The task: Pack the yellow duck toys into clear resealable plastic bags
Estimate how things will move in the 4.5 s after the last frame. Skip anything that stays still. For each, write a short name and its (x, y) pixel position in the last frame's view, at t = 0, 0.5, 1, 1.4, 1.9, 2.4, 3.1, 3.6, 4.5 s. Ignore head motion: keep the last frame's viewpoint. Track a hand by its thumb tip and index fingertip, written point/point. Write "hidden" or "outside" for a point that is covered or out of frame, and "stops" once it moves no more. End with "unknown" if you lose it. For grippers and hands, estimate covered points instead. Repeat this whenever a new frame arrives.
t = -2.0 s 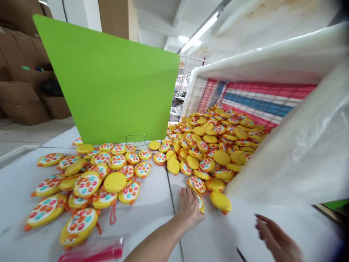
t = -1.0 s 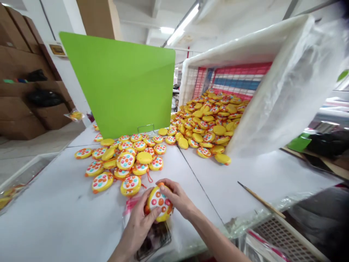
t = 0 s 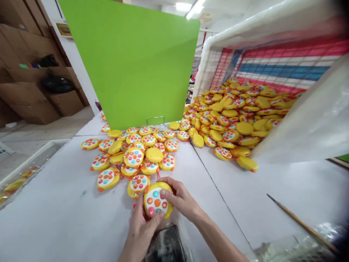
yellow duck toy: (158, 201) (158, 178) (162, 176) (160, 179) (162, 181) (163, 179) (161, 180) (162, 181) (162, 176)
left hand: (162, 202)/(150, 184) (158, 178)/(154, 173) (167, 179)/(154, 170) (161, 178)/(150, 170) (154, 174)/(151, 171) (164, 180)/(153, 171) (161, 179)/(149, 170) (154, 174)/(151, 170) (164, 178)/(153, 169)
right hand: (160, 190)/(156, 183) (171, 168)/(167, 164) (171, 175)/(164, 168) (168, 176)/(162, 168) (169, 174)/(164, 174) (169, 175)/(164, 169) (175, 168)/(163, 168) (169, 175)/(164, 170) (172, 174)/(165, 166)

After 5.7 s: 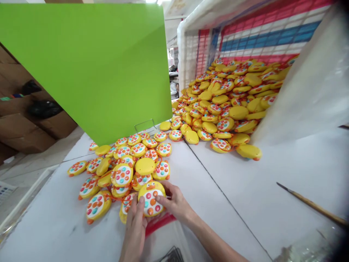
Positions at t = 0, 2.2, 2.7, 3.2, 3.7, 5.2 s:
yellow duck toy: (152, 199) (104, 174) stops
yellow duck toy: hidden (175, 142) (173, 179) (154, 208) (136, 220) (149, 223)
right hand: (155, 197)/(152, 184) (182, 168)/(175, 172) (179, 184)/(176, 171) (159, 201)/(156, 198) (137, 236)/(139, 201) (153, 210)/(155, 200)

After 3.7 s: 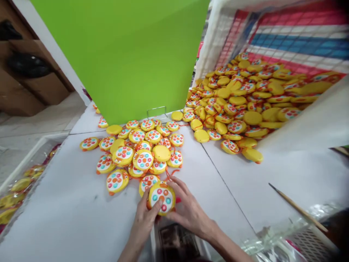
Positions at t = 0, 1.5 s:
yellow duck toy: (162, 198) (173, 202)
right hand: (165, 210)/(165, 184) (178, 192)/(174, 184)

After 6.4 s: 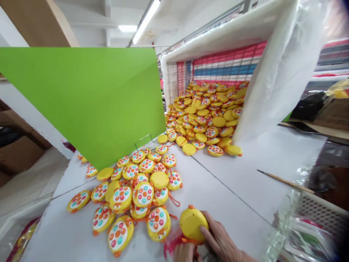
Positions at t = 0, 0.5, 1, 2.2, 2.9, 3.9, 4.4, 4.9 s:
yellow duck toy: (194, 225) (192, 227) (205, 243) outside outside outside outside hidden
yellow duck toy: (174, 180) (174, 180) (174, 180) (174, 180) (174, 180) (174, 180) (174, 180) (185, 186)
clear resealable plastic bag: hidden outside (200, 244) outside outside outside outside hidden
right hand: (201, 225)/(195, 215) (199, 225)/(194, 221) (210, 235)/(195, 222) (183, 245)/(181, 249) (234, 188)/(238, 192) (211, 230)/(209, 234) (194, 201)/(186, 199) (190, 191)/(180, 180)

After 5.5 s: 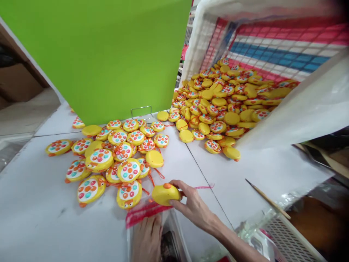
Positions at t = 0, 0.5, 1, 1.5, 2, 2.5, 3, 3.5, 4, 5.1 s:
yellow duck toy: (166, 194) (163, 208) (170, 213) (171, 230) (159, 224) outside (160, 256) outside (167, 257) (170, 257)
clear resealable plastic bag: (161, 237) (161, 237) (161, 237) (150, 247) (142, 254) (149, 261) (144, 255) outside (149, 257) outside
thin pink peel-off strip: hidden hidden hidden hidden hidden hidden hidden hidden (181, 197) (201, 197)
left hand: (160, 228)/(162, 217) (157, 231)/(160, 226) (158, 233)/(159, 230) (162, 233)/(166, 231) (144, 238)/(146, 242) (146, 218)/(146, 227) unknown
right hand: (173, 201)/(168, 187) (168, 217)/(164, 201) (175, 214)/(172, 202) (178, 230)/(173, 220) (169, 229)/(162, 212) (163, 243)/(163, 247) (151, 242)/(154, 240) (149, 223)/(149, 226) (192, 191)/(191, 194) (185, 222)/(179, 228)

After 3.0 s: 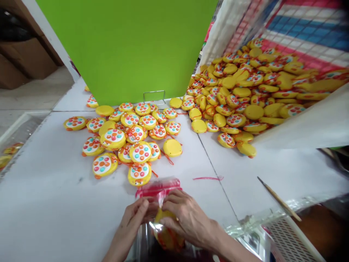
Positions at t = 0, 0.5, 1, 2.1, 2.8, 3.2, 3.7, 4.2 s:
yellow duck toy: (169, 230) (173, 237) (174, 232) (176, 232) hidden hidden hidden hidden
yellow duck toy: (173, 147) (173, 147) (173, 147) (173, 147) (168, 151) (160, 183) (170, 184) (172, 196)
clear resealable plastic bag: (166, 229) (165, 237) (168, 233) (177, 238) hidden hidden hidden hidden
thin pink peel-off strip: hidden hidden (190, 183) (212, 186) stops
right hand: (160, 217)/(163, 216) (158, 201)/(158, 204) (201, 180)/(199, 182) (191, 206)/(185, 210) (173, 157)/(166, 145) (174, 184)/(167, 164) (177, 192)/(173, 180) (172, 202)/(171, 193)

